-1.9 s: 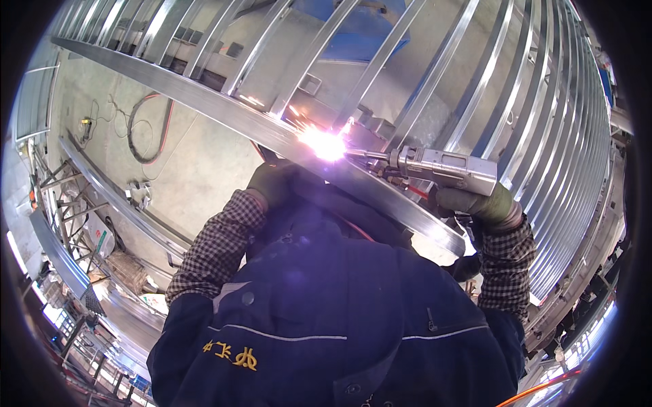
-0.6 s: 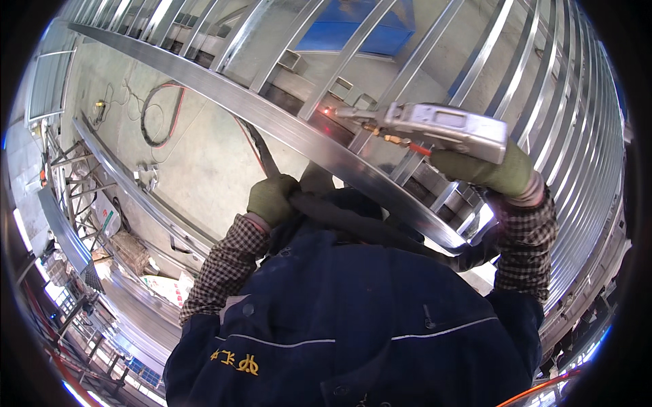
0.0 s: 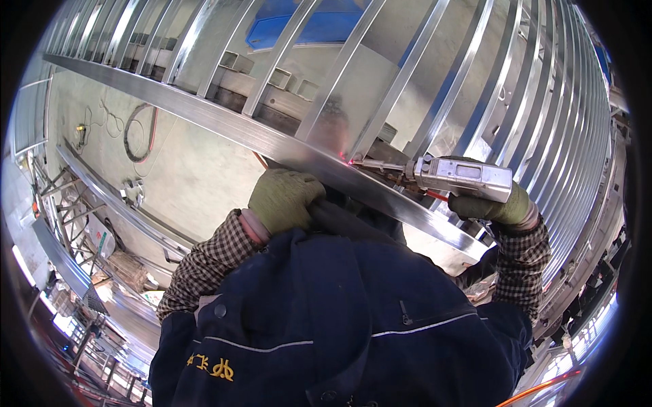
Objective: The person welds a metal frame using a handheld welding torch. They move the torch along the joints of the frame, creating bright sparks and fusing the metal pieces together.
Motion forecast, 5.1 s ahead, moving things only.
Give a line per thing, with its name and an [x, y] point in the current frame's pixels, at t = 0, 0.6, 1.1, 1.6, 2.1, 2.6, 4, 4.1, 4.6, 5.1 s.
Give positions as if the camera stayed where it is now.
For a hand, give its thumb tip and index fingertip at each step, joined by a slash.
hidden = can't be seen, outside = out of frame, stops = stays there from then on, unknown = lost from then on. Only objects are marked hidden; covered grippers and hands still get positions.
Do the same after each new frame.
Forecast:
silver handheld laser welding torch: [456, 176] [453, 176] [456, 178] [459, 180] [461, 183] [421, 141] [416, 142] [415, 142] [420, 145] [457, 167]
black sleeved welding cable: [351, 221] [346, 220] [346, 219] [347, 219] [348, 221] [342, 219] [342, 215] [342, 215] [342, 217] [315, 222]
left hand: [313, 213]/[319, 197] [309, 215]/[314, 196] [314, 208]/[313, 197] [315, 206]/[313, 196] [312, 210]/[315, 197] [309, 211]/[317, 196] [308, 212]/[314, 194] [308, 213]/[316, 195] [305, 208]/[314, 193] [285, 212]/[302, 196]
right hand: [459, 206]/[443, 171] [456, 209]/[439, 170] [460, 204]/[440, 175] [461, 201]/[442, 169] [466, 210]/[448, 179] [423, 178]/[401, 142] [419, 177]/[397, 145] [421, 179]/[398, 146] [429, 176]/[402, 147] [449, 194]/[448, 165]

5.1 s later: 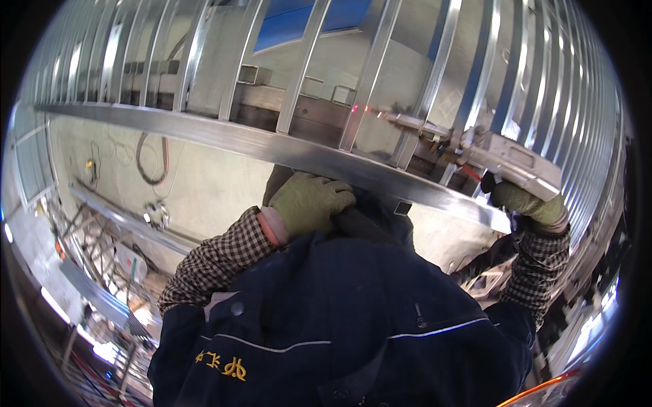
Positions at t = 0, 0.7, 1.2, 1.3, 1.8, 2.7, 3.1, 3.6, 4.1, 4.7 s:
silver handheld laser welding torch: [499, 159] [481, 270] [380, 278] [369, 268] [361, 244] [367, 252] [377, 254] [386, 256] [399, 201] [386, 152]
black sleeved welding cable: [365, 227] [384, 281] [298, 278] [287, 270] [275, 259] [258, 270] [249, 294] [246, 318] [298, 243] hidden
left hand: [333, 222]/[347, 203] [356, 185]/[369, 166] [403, 87]/[410, 49] [405, 89]/[411, 51] [411, 103]/[410, 69] [417, 115]/[414, 84] [418, 113]/[408, 93] [413, 115]/[405, 89] [413, 102]/[409, 77] [408, 97]/[401, 68]
right hand: [494, 187]/[490, 157] [449, 274]/[455, 271] [354, 270]/[378, 261] [341, 262]/[390, 247] [337, 243]/[387, 229] [343, 251]/[388, 230] [350, 254]/[397, 235] [353, 258]/[393, 241] [370, 205]/[405, 187] [363, 158]/[422, 135]

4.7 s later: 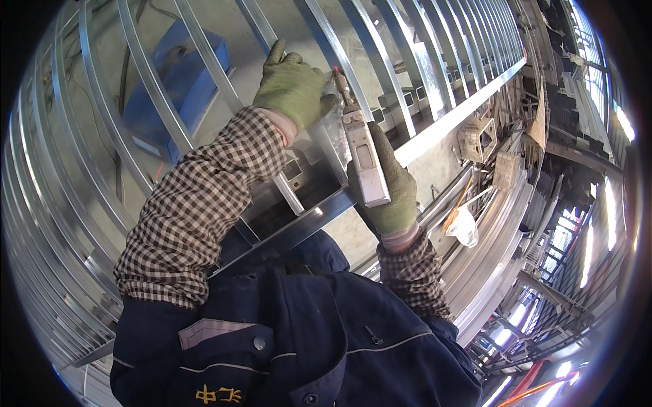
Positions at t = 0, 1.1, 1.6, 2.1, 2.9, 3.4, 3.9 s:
silver handheld laser welding torch: [363, 155] [366, 158] [368, 162] [370, 164] [384, 133] [388, 121] [389, 122]
black sleeved welding cable: hidden hidden [367, 230] [371, 229] [409, 196] [422, 182] [424, 181]
left hand: [335, 99]/[307, 81] [308, 66]/[299, 39] [280, 50]/[263, 25] [275, 51]/[259, 26] [257, 58]/[244, 38] [249, 58]/[242, 36] [254, 57]/[243, 42]
right hand: [352, 170]/[375, 124] [354, 174]/[379, 126] [352, 175]/[381, 127] [358, 177]/[377, 135] [376, 164]/[365, 132] [387, 148]/[367, 119] [387, 150]/[367, 123]

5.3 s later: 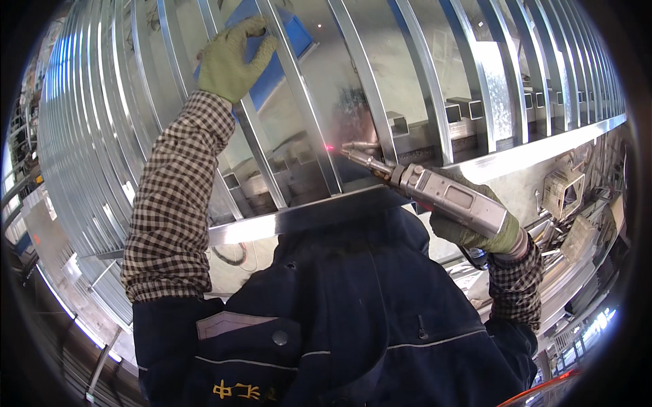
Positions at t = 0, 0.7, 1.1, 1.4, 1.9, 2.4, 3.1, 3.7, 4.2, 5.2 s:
silver handheld laser welding torch: [448, 196] [444, 193] [445, 189] [446, 188] [447, 182] [446, 184] [442, 185] [512, 180] [504, 149] [479, 91]
black sleeved welding cable: [471, 256] [493, 254] [494, 251] [497, 246] hidden hidden [489, 251] [515, 230] [527, 219] [505, 170]
left hand: [274, 42]/[263, 26] [273, 38]/[264, 19] [275, 38]/[265, 20] [273, 38]/[264, 21] [274, 51]/[259, 13] [271, 35]/[261, 21] [267, 28]/[263, 19] [265, 88]/[258, 68] [480, 229]/[491, 187] [487, 185]/[485, 170]
right hand: [434, 229]/[426, 185] [440, 228]/[421, 194] [450, 208]/[424, 185] [448, 224]/[427, 188] [451, 219]/[426, 178] [458, 217]/[426, 171] [439, 223]/[419, 188] [521, 212]/[491, 161] [608, 171]/[613, 141] [502, 124]/[463, 101]

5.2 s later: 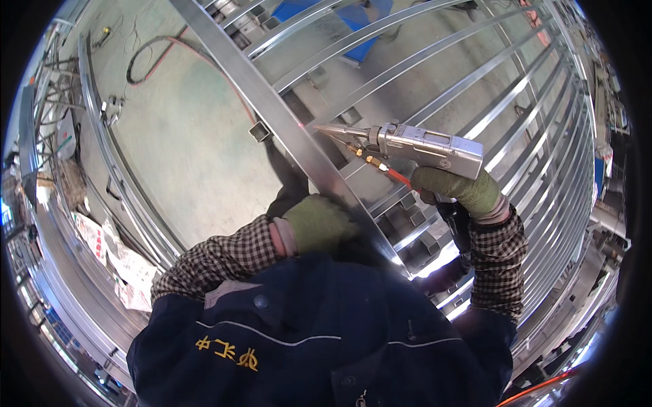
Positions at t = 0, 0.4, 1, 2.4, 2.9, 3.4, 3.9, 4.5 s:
silver handheld laser welding torch: [428, 150] [420, 147] [416, 146] [419, 154] [428, 152] [468, 225] [451, 237] [450, 241]
black sleeved welding cable: [362, 249] [369, 246] [371, 248] [373, 250] [370, 250] [396, 289] [393, 283] [393, 281]
left hand: [337, 241]/[347, 232] [343, 246]/[345, 235] [347, 235]/[349, 233] [338, 241]/[348, 229] [338, 241]/[354, 227] [372, 286]/[390, 272] [373, 290]/[398, 270] [375, 293]/[395, 268]
right hand: [420, 178]/[407, 150] [416, 175]/[403, 152] [412, 174]/[396, 150] [412, 184]/[397, 152] [425, 178]/[411, 150] [461, 251]/[456, 226] [444, 264]/[435, 238] [442, 266]/[434, 235]

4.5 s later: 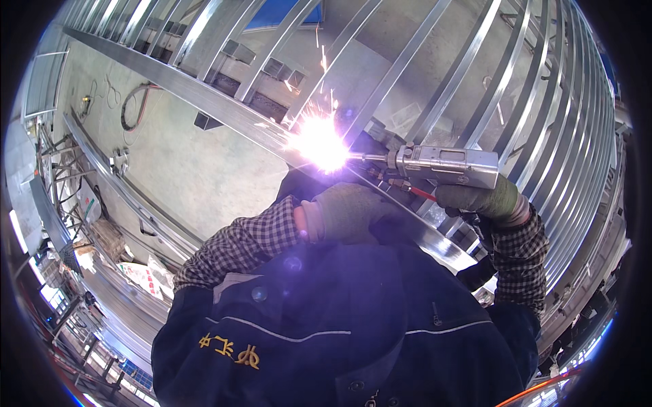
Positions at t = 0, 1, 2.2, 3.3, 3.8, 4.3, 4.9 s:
silver handheld laser welding torch: [443, 165] [447, 172] [390, 124] [392, 127] [396, 134] [400, 137] [427, 153]
black sleeved welding cable: [399, 230] [402, 233] [360, 197] [355, 196] [358, 201] [358, 202] [330, 195]
left hand: [380, 248]/[399, 215] [388, 246]/[416, 222] [337, 70]/[309, 69] [338, 70]/[314, 68] [338, 72]/[309, 68] [338, 71]/[309, 67] [342, 65]/[324, 54]
right hand: [442, 199]/[423, 164] [446, 207]/[430, 173] [390, 156]/[374, 120] [394, 164]/[376, 128] [397, 169]/[381, 136] [398, 168]/[382, 136] [416, 184]/[411, 157]

